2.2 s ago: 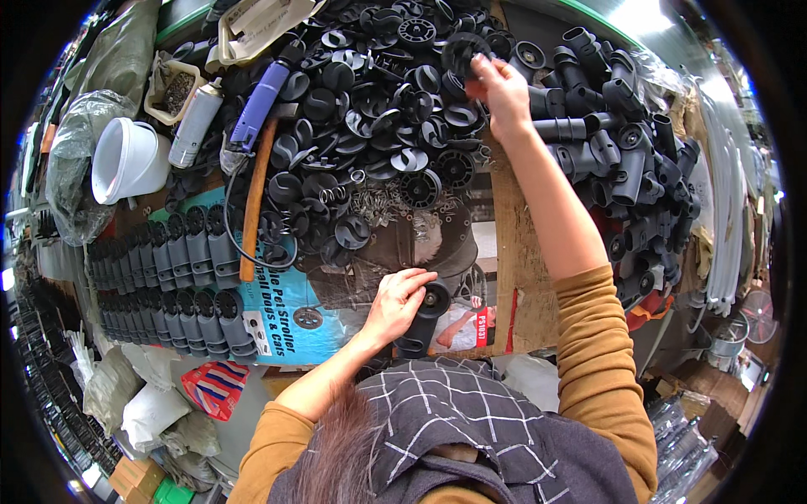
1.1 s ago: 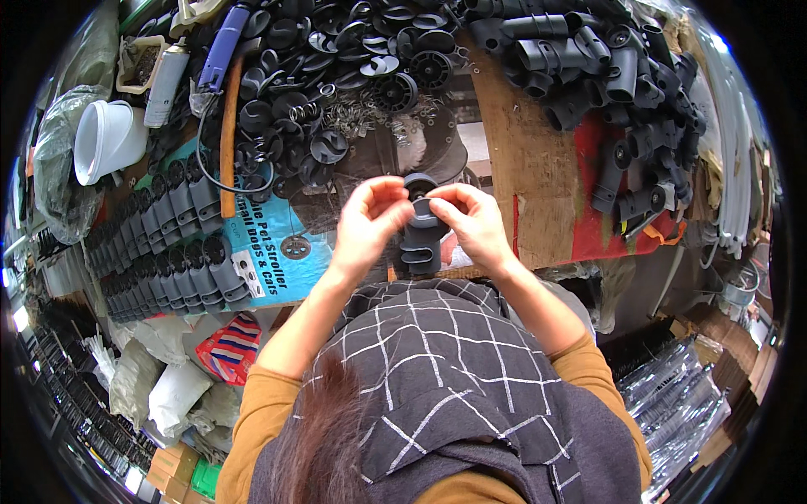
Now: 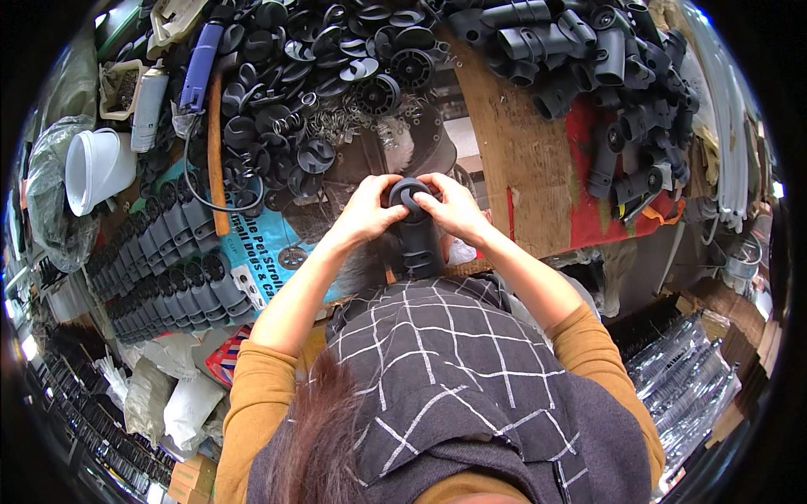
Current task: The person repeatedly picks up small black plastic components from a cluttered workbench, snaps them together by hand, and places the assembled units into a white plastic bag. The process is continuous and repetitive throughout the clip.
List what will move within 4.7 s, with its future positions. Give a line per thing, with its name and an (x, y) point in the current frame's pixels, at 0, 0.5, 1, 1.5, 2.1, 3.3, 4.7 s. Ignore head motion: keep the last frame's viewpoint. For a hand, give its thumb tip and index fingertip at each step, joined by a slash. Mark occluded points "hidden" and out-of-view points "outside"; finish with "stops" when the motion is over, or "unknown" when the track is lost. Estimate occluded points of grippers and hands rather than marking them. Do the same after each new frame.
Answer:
black plastic joint housing: (417, 234) (414, 202) (417, 219) (435, 236) (504, 199) (506, 209) (506, 209)
round black knob cap: (409, 197) (398, 172) (421, 181) (445, 198) (512, 175) stops
round black knob cap: hidden hidden hidden hidden hidden (366, 102) (397, 196)
left hand: (406, 213)/(398, 181) (406, 184)/(376, 163) (348, 146)/(403, 156) (386, 160)/(422, 161) (422, 155)/(426, 154) (366, 150)/(360, 140) (395, 217)/(386, 187)
right hand: (416, 196)/(417, 181) (401, 227)/(424, 176) (413, 256)/(419, 213) (436, 196)/(449, 202) (501, 182)/(552, 164) (369, 109)/(383, 100) (400, 195)/(405, 182)

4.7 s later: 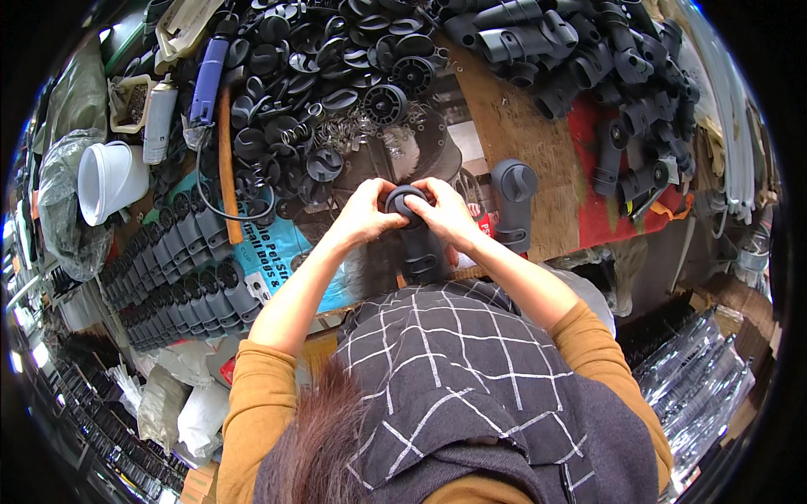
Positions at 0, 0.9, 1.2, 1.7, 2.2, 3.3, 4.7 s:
black plastic joint housing: (513, 212) (513, 212) (513, 212) (513, 212) (513, 212) (544, 302) hidden
black plastic joint housing: (417, 239) (418, 235) (425, 239) (450, 265) (457, 247) (564, 311) hidden
round black knob cap: (406, 202) (414, 190) (419, 198) (450, 218) hidden hidden hidden
left hand: (404, 222)/(395, 193) (349, 167)/(390, 159) (347, 167)/(398, 162) (388, 181)/(427, 178) (449, 202)/(419, 147) (482, 216)/(484, 185) (405, 170)/(399, 156)
right hand: (409, 200)/(413, 188) (405, 272)/(407, 226) (411, 261)/(423, 219) (446, 224)/(458, 217) (456, 249)/(448, 219) (569, 300)/(558, 298) (416, 42)/(420, 38)

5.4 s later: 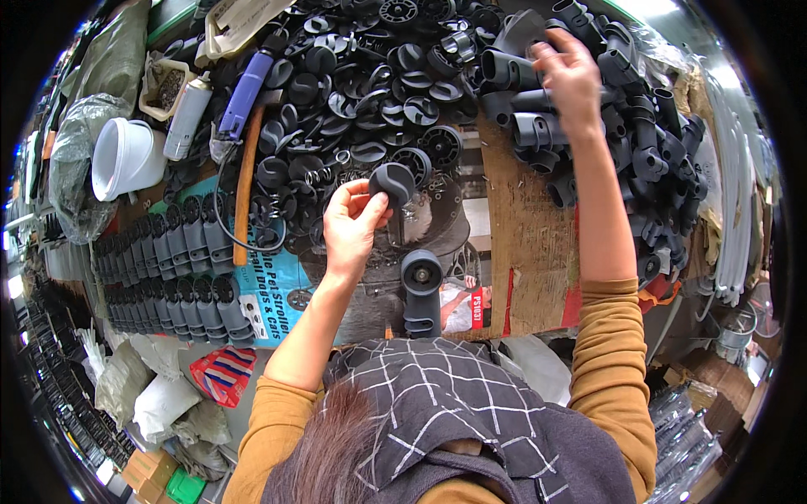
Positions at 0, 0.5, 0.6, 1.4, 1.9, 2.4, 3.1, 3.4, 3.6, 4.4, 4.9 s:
black plastic joint housing: (421, 295) (421, 295) (421, 295) (422, 298) (425, 305) (422, 308) (427, 296) (422, 291) (418, 308) (452, 284) (502, 293)
round black knob cap: (391, 185) (417, 263) (425, 269) (419, 263) (418, 273) (416, 276) (432, 254) (425, 256) (427, 263) (458, 259) (510, 259)
left hand: (383, 196)/(375, 185) (408, 250)/(403, 227) (411, 276)/(403, 254) (410, 273)/(407, 244) (412, 289)/(413, 259) (411, 291)/(409, 260) (388, 244)/(405, 217) (366, 220)/(410, 224) (365, 223)/(409, 221) (416, 212)/(451, 226) (439, 234)/(438, 225)
right hand: (525, 53)/(528, 45) (427, 246)/(422, 235) (435, 268)/(435, 270) (426, 265)/(430, 248) (427, 277)/(426, 257) (420, 275)/(426, 261) (411, 312)/(412, 279) (405, 317)/(415, 279) (415, 289)/(435, 259) (425, 303)/(465, 251) (514, 193)/(550, 168)

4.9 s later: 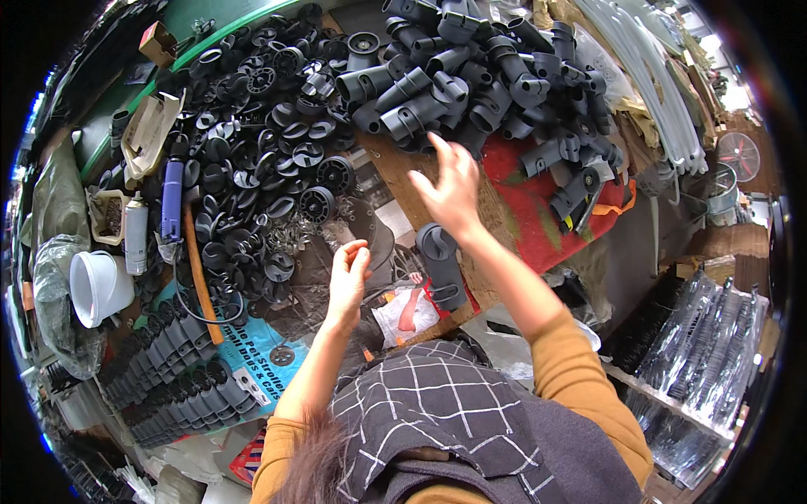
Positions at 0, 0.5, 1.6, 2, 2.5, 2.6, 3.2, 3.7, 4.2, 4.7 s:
black plastic joint housing: (422, 111) (367, 238) (374, 322) (378, 318) (379, 316) (384, 316) (359, 298) (358, 308) (374, 310) (385, 304)
round black knob cap: hidden hidden (364, 286) (367, 282) (368, 283) (367, 288) (348, 258) (342, 275) (364, 278) hidden
left hand: (367, 249)/(366, 242) (304, 237)/(328, 225) (351, 278)/(353, 273) (360, 293)/(347, 288) (363, 294)/(351, 267) (366, 298)/(354, 268) (318, 274)/(325, 248) (281, 262)/(324, 252) (308, 257)/(346, 253) (399, 292)/(354, 241)
right hand: (415, 183)/(436, 145) (390, 239)/(401, 214) (366, 270)/(362, 258) (382, 288)/(393, 279) (374, 284)/(376, 268) (372, 285)/(375, 271) (364, 313)/(364, 297) (357, 324)/(363, 295) (366, 307)/(387, 277) (402, 295)/(414, 275)

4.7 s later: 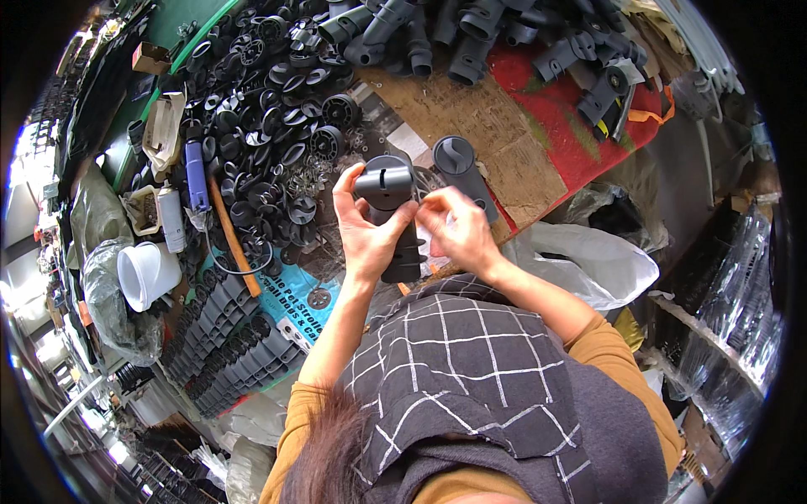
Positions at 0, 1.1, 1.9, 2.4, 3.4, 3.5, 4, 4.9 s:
black plastic joint housing: (468, 180) (381, 182) (589, 249) hidden hidden hidden hidden hidden
round black knob cap: (453, 155) (391, 165) hidden hidden hidden hidden hidden hidden
black plastic joint housing: (395, 223) (458, 222) (618, 260) hidden hidden hidden hidden hidden
round black knob cap: hidden hidden hidden hidden hidden hidden (306, 136) (395, 216)
left hand: (413, 211)/(359, 166) (384, 195)/(365, 156) (427, 204)/(434, 194) (412, 205)/(417, 194) (384, 212)/(378, 197) (391, 215)/(381, 199) (312, 182)/(325, 174) (386, 229)/(374, 225)
right hand: (421, 216)/(435, 195) (441, 220)/(441, 207) (611, 242)/(604, 242) (606, 200)/(613, 202) (326, 128)/(331, 113) (314, 130)/(321, 111) (329, 134)/(316, 127) (400, 215)/(410, 203)

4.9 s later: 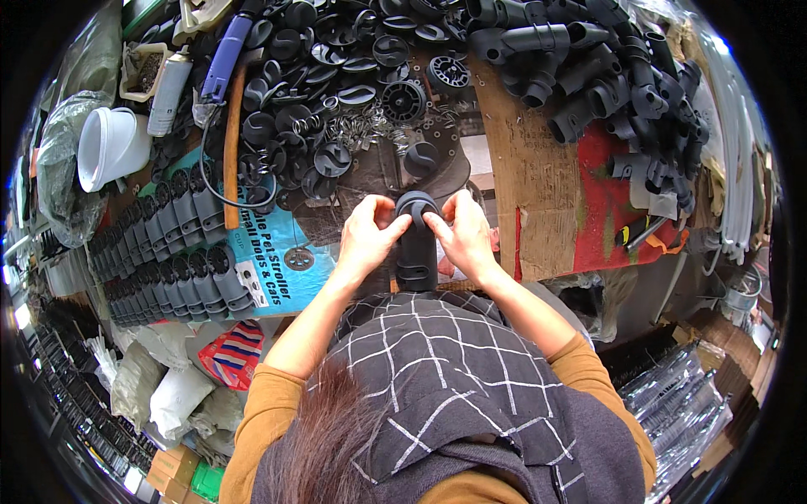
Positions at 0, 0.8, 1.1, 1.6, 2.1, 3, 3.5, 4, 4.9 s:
black plastic joint housing: (416, 249) (421, 250) (420, 220) (405, 230) (424, 251) (519, 236) stops
round black knob cap: (416, 210) (413, 212) (406, 194) (403, 194) (427, 211) (522, 205) (527, 209) stops
black plastic joint housing: (586, 107) (586, 107) (586, 107) (586, 107) (586, 107) (586, 107) (550, 147) (430, 241) (429, 240)
round black knob cap: (421, 159) (421, 159) (421, 159) (421, 159) (421, 159) (395, 149) (386, 150) stops
left hand: (406, 222)/(393, 209) (412, 231)/(404, 200) (415, 216)/(387, 190) (338, 161)/(390, 169) (384, 175)/(424, 184) (445, 147)/(439, 149) (438, 148)/(449, 149) (450, 207)/(427, 171) (414, 210)/(403, 183)
right hand: (428, 216)/(443, 209) (419, 209)/(426, 197) (409, 228)/(434, 189) (400, 267)/(411, 223) (432, 213)/(442, 214) (528, 196)/(570, 184) (563, 178)/(562, 150) (507, 84)/(500, 76) (430, 205)/(439, 190)

